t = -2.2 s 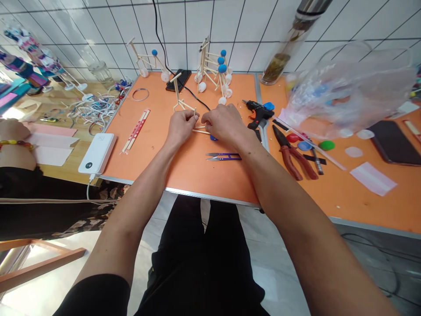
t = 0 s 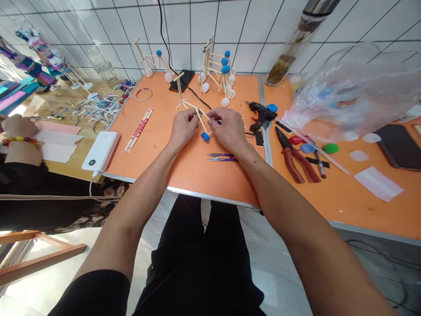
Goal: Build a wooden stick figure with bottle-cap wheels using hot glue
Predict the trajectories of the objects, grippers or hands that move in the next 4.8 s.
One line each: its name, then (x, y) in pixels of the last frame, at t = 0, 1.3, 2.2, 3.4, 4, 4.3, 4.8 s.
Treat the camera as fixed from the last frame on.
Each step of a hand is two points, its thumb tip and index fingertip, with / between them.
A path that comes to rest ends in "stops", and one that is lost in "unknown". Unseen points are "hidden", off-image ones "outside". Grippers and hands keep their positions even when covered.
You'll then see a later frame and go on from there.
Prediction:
right hand: (211, 121)/(203, 119) (222, 111)/(214, 108) (202, 124)/(203, 112) (217, 116)/(207, 113) (211, 124)/(204, 121) stops

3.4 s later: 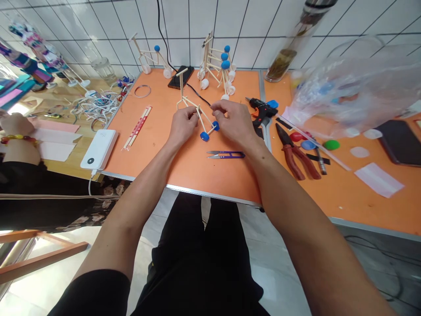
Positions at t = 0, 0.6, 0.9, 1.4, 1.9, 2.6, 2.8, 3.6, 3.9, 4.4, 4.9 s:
right hand: (217, 113)/(207, 110) (211, 121)/(203, 118) (211, 121)/(204, 118) (211, 120)/(203, 118) (211, 119)/(203, 117) (210, 120)/(203, 118) (210, 119)/(203, 118) (203, 119)/(202, 111) (203, 120)/(202, 112) stops

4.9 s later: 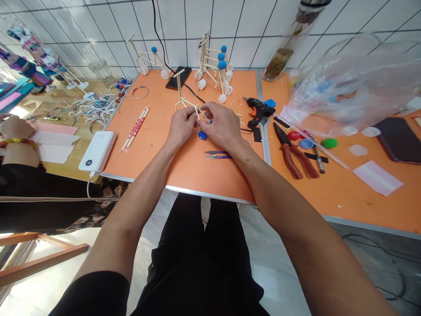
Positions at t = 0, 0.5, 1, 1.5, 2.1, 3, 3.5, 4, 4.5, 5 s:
left hand: (194, 116)/(196, 123) (195, 116)/(197, 123) (194, 117)/(197, 122) (170, 97)/(168, 97) (181, 99)/(178, 103) (176, 104)/(178, 101) (177, 104)/(177, 101) (178, 101)/(178, 103) (180, 100)/(177, 104) (176, 97)/(174, 100)

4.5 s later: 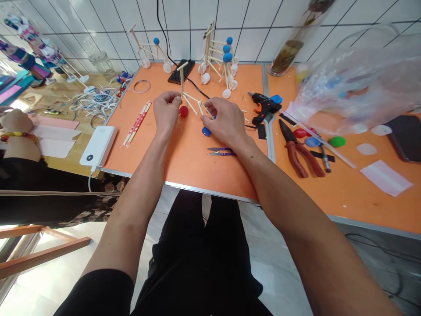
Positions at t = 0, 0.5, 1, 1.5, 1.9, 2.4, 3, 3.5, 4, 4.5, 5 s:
left hand: (183, 95)/(180, 98) (179, 91)/(177, 94) (189, 87)/(184, 95) (194, 109)/(194, 107) (198, 113)/(200, 113) (198, 112)/(199, 116) (195, 113)/(198, 117) (195, 112)/(198, 116) (195, 112)/(198, 112) unknown

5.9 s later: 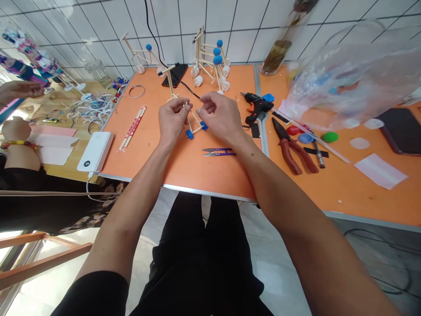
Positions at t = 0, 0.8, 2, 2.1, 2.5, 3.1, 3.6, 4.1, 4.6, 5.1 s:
wooden stick frame with handlebar and red wheel: (174, 95) (186, 86) (194, 90) stops
left hand: (197, 99)/(189, 103) (197, 98)/(191, 96) (201, 106)/(197, 104) (201, 105)/(198, 104) (200, 104)/(200, 105) (201, 105)/(201, 106) (198, 105)/(200, 105) (197, 107)/(200, 103) (202, 110)/(201, 100) (205, 110)/(201, 104)
right hand: (196, 110)/(196, 104) (219, 108)/(212, 102) (211, 107)/(205, 104) (208, 108)/(204, 106) (198, 121)/(200, 120) stops

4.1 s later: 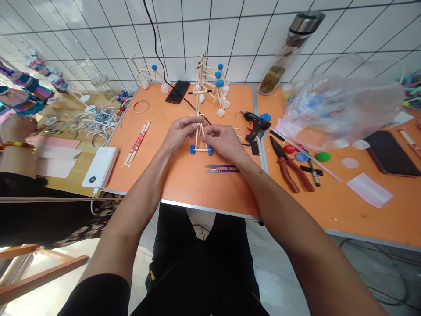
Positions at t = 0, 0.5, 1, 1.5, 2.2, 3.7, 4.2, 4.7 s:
left hand: (201, 127)/(203, 122) (207, 131)/(204, 120) (209, 131)/(205, 123) (207, 126)/(204, 122) (203, 123)/(203, 122) (201, 126)/(203, 124) (205, 124)/(201, 121) (205, 128)/(204, 120)

